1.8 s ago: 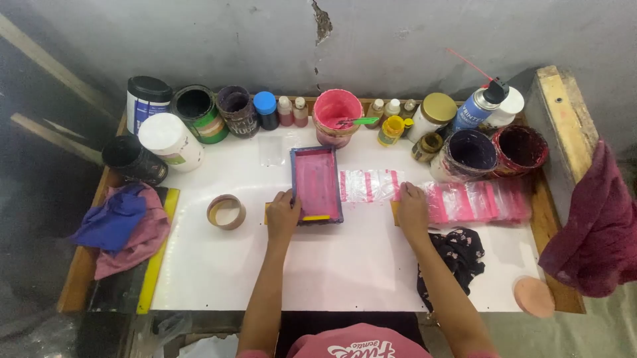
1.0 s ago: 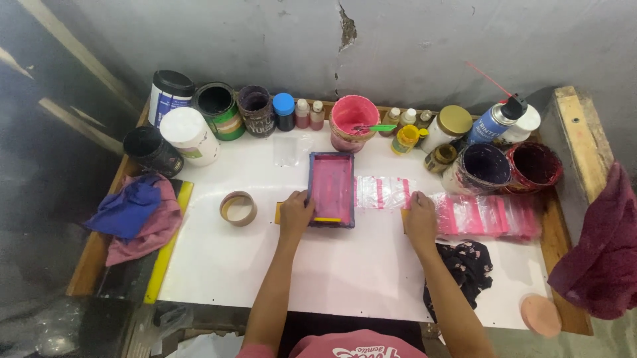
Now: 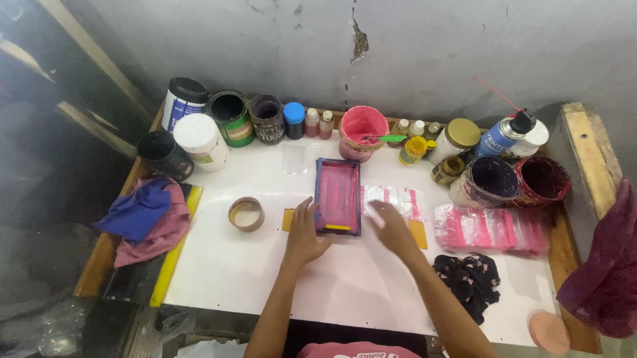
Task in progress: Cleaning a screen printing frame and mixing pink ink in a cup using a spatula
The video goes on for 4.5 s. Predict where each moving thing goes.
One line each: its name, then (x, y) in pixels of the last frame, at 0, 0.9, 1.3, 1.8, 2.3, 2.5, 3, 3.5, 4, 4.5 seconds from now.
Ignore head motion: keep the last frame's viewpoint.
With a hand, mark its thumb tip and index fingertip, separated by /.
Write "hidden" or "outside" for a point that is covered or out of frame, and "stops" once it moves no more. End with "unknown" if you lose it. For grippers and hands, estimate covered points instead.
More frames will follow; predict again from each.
small yellow squeegee: (337, 227) (328, 219) (335, 174) (329, 211) (334, 174) (332, 189) (336, 183) (335, 201) (331, 179) (326, 209)
left hand: (330, 234)/(318, 204) (346, 234)/(319, 196) stops
right hand: (367, 218)/(369, 204) (337, 223)/(333, 221) (343, 177)/(339, 173) (338, 227)/(336, 214) (343, 179)/(337, 173) (343, 196)/(337, 189) (351, 189)/(342, 187) (345, 209)/(341, 202) (340, 182)/(336, 179) (339, 216)/(330, 211)

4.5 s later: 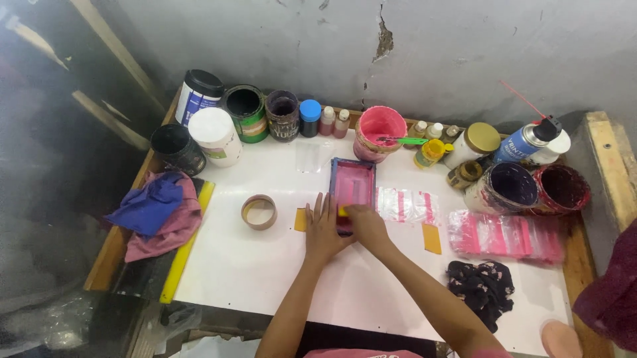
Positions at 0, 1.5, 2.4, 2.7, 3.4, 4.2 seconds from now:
small yellow squeegee: (346, 212) (353, 177) (357, 179) (357, 189) (352, 178) (352, 198)
right hand: (352, 218)/(343, 212) (355, 178)/(349, 175) (361, 182)/(354, 178) (361, 193)/(354, 187) (353, 180)/(347, 177) (362, 208)/(351, 201)

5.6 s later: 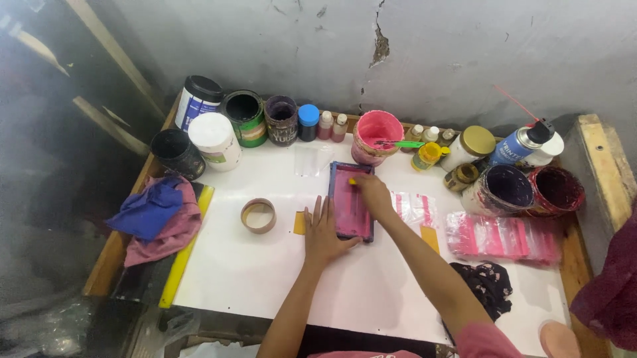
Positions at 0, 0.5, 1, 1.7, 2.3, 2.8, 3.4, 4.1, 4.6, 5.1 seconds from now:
small yellow squeegee: (356, 182) (352, 222) (347, 182) (350, 197) (346, 216) (351, 178) (352, 197) (348, 218) (356, 184) (348, 222)
right hand: (360, 184)/(352, 180) (354, 242)/(351, 223) (347, 184)/(343, 181) (354, 200)/(349, 199) (351, 220)/(343, 216) (352, 179)/(345, 178) (356, 203)/(350, 199) (353, 226)/(346, 219) (360, 186)/(353, 182) (349, 239)/(351, 229)

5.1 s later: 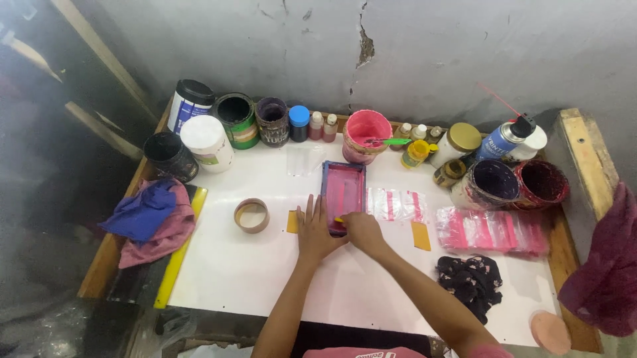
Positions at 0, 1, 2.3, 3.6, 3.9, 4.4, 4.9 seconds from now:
small yellow squeegee: (341, 220) (338, 209) (336, 222) (342, 176) (338, 197) (345, 183) (335, 196)
left hand: (352, 236)/(325, 197) (340, 233)/(325, 199) (324, 184)/(324, 166) stops
right hand: (343, 236)/(344, 226) (341, 215)/(331, 208) (340, 224)/(333, 220) (342, 178)/(340, 177) (343, 200)/(336, 198) (345, 187)/(341, 184) (335, 194)/(328, 193)

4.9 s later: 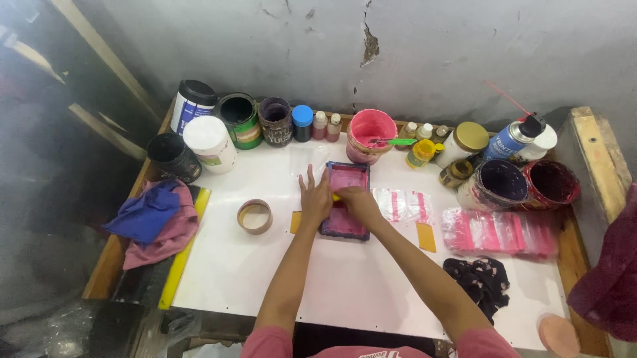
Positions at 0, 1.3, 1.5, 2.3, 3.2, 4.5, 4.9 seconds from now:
small yellow squeegee: (339, 198) (347, 213) (349, 179) (348, 185) (340, 171) (263, 240) (263, 240)
left hand: (327, 185)/(327, 168) (327, 188)/(326, 170) (326, 187)/(326, 169) (327, 187)/(327, 170) (327, 187)/(326, 169) (326, 197)/(318, 192) (329, 210)/(325, 209)
right hand: (340, 195)/(332, 195) (352, 217)/(344, 216) (354, 180)/(345, 181) (347, 189)/(347, 189) (344, 175)/(337, 173) (395, 222)/(397, 213) (429, 244)/(432, 223)

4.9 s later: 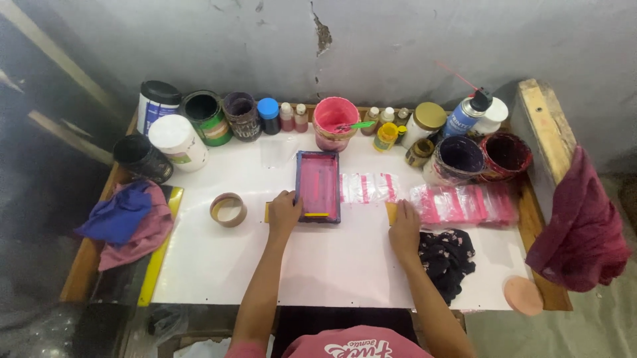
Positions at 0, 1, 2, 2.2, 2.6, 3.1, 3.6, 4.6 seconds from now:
blue screen printing frame with pink mesh: (317, 187) (239, 190) (224, 201) stops
clear plastic strip with pink stripes: (355, 188) (355, 188) (355, 188) (350, 189) (350, 187) (349, 184) (427, 203) (462, 205)
black floral cloth: (446, 261) (446, 261) (446, 261) (446, 261) (446, 261) (446, 261) (446, 261) (430, 270)
left hand: (301, 199)/(297, 198) (220, 210)/(215, 207) (280, 192)/(276, 185) (304, 188)/(296, 185) (306, 186)/(303, 183) (308, 183)/(305, 178) (375, 199)/(376, 186) (418, 263)/(414, 254)
right hand: (399, 223)/(400, 202) (360, 215)/(358, 201) (335, 199)/(338, 190) (398, 184)/(399, 181) (396, 183)/(397, 183) (393, 185)/(393, 182) (482, 207)/(487, 198) (434, 257)/(437, 245)

